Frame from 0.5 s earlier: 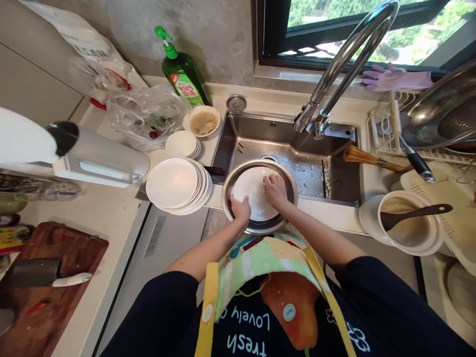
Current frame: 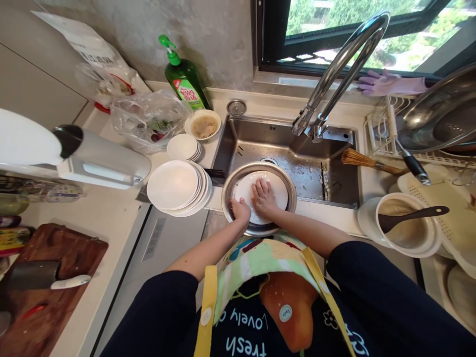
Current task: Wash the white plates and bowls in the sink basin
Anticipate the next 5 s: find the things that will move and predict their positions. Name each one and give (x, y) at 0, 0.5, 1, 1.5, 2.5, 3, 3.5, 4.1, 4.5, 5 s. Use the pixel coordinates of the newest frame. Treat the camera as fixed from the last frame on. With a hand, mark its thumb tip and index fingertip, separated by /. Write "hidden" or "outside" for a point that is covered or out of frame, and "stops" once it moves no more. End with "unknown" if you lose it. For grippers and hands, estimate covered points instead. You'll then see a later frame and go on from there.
white plate: (261, 196) (261, 199) (258, 199) (260, 200) (256, 194) (247, 202) (256, 195) (261, 196) (257, 194) hidden
small white dishcloth: (255, 193) (246, 202) (256, 198) hidden hidden (249, 205) hidden hidden hidden hidden
left hand: (242, 198)/(238, 197) (247, 201)/(242, 192) (235, 196)/(240, 197) (236, 195)/(243, 200) (247, 199)/(241, 191) (240, 208)/(232, 197) (241, 196)/(236, 194) (235, 197)/(240, 197) (244, 198)/(238, 193) unknown
right hand: (252, 199)/(252, 186) (253, 212)/(245, 201) (257, 201)/(254, 189) (245, 193)/(241, 183) (259, 205)/(253, 194) (255, 212)/(248, 203) (262, 195)/(258, 184) (244, 210)/(239, 201) (264, 193)/(261, 189) (241, 207)/(236, 202)

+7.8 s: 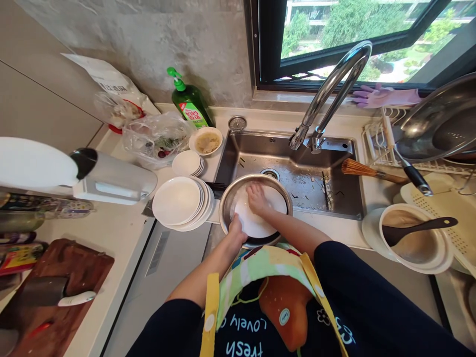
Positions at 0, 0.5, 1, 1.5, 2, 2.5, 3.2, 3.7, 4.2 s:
small white dishcloth: (248, 213) (235, 213) hidden hidden hidden hidden hidden (240, 209) (265, 214)
left hand: (238, 212)/(245, 211) (236, 212)/(247, 209) (234, 211)/(234, 209) (231, 211)/(234, 208) unknown
right hand: (250, 197)/(246, 192) (239, 216)/(233, 213) (261, 198)/(258, 193) (259, 224)/(258, 217) (262, 227)/(258, 221) (244, 205)/(241, 201) (269, 206)/(266, 202) (244, 212)/(239, 206) (266, 230)/(263, 227)

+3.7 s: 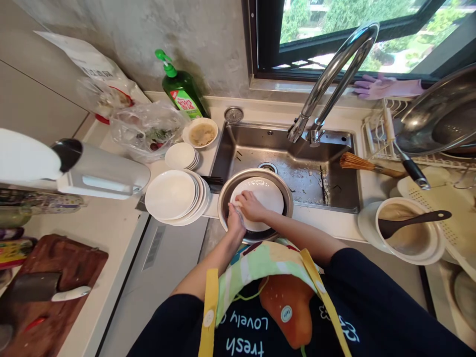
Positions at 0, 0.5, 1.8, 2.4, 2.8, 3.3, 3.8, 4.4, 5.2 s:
white plate: (257, 202) (252, 201) (232, 195) (226, 192) (210, 189) (156, 189) (161, 190) stops
small white dishcloth: (237, 203) (262, 208) (256, 218) (256, 217) (256, 217) (256, 218) (256, 218) (256, 219) (259, 205)
left hand: (229, 203)/(237, 202) (240, 200)/(240, 199) (233, 194)/(225, 181) (225, 193)/(217, 180) (194, 197)/(188, 187) (148, 208)/(137, 205) (159, 213)/(145, 206) (152, 222)/(144, 219) (222, 209)/(222, 198)
right hand: (241, 206)/(236, 200) (263, 223)/(260, 221) (263, 220)/(258, 218) (263, 220)/(258, 218) (263, 220)/(258, 218) (262, 221)/(257, 218) (262, 221)/(257, 218) (262, 222)/(257, 219) (265, 212)/(262, 206)

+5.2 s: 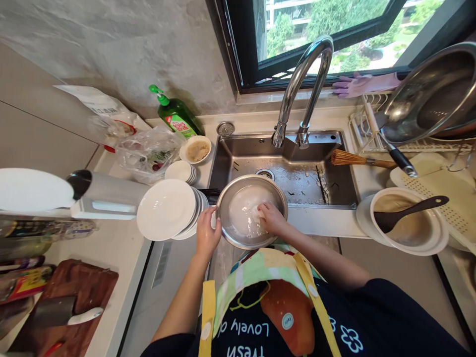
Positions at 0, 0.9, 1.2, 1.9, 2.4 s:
round stainless steel basin: (252, 211) (258, 188) (267, 179) (269, 189) (270, 188)
small white dishcloth: (256, 211) (266, 185) hidden hidden hidden
left hand: (218, 219)/(218, 208) (232, 185)/(228, 183) (246, 173)/(242, 172) (252, 181)/(250, 181) (260, 182)/(261, 178)
right hand: (262, 217)/(258, 212) (290, 178)/(291, 175) unknown

